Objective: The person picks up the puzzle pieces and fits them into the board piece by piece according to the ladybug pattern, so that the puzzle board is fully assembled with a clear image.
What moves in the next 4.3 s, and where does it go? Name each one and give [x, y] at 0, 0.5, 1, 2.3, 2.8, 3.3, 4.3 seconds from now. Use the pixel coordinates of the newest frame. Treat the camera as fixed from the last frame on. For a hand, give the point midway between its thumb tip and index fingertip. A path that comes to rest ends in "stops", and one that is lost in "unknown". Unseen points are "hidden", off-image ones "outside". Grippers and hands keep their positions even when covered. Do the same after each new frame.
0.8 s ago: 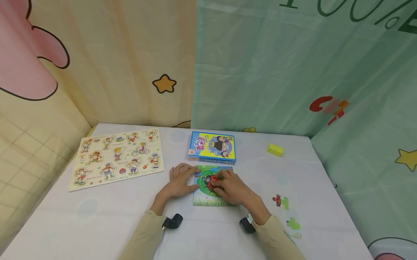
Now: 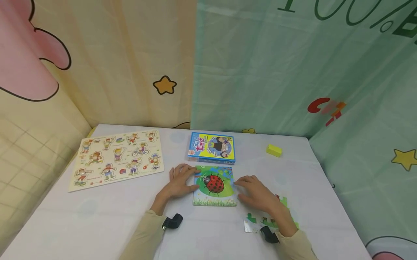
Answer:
red and green puzzle piece: [282, 199] [282, 199] [280, 201] [258, 190] [231, 184] [223, 185] [223, 185]
right hand: [236, 192] [266, 200] [275, 203] [251, 192] [226, 188] [219, 189] [219, 190]

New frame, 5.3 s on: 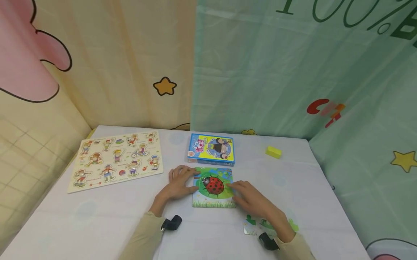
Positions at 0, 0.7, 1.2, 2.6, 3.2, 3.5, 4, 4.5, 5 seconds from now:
pale corner puzzle piece with green tab: [250, 226] [250, 226] [250, 226] [236, 211] [212, 199] [203, 198] [201, 198] stops
right hand: [229, 193] [240, 219] [243, 229] [234, 214] [210, 203] [204, 201] [201, 202] stops

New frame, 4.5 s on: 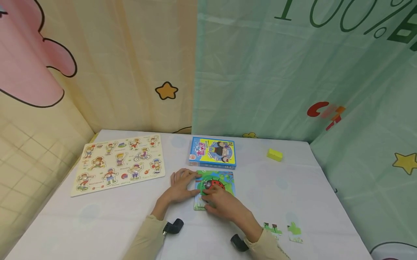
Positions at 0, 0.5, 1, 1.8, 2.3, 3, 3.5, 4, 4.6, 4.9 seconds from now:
right hand: [201, 204] [201, 205] [201, 204] [201, 205] [201, 205] [215, 203] [243, 218] [260, 228] stops

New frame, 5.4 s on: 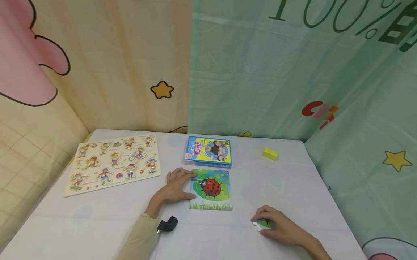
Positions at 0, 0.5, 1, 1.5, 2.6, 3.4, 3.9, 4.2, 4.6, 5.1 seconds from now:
puzzle piece with ladybug legs: [263, 225] [245, 213] [223, 202] [209, 201] stops
right hand: [254, 229] [238, 217] [217, 207] [205, 204] [202, 205] [207, 206] [208, 205] [213, 200] [238, 203] [267, 218]

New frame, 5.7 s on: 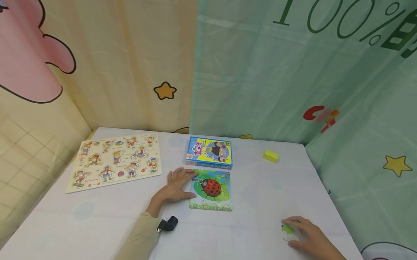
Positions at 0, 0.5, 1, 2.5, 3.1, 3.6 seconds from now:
light green leaf corner puzzle piece: [289, 231] [285, 226] [253, 210] [226, 200] stops
right hand: [284, 234] [280, 229] [248, 213] [221, 203] stops

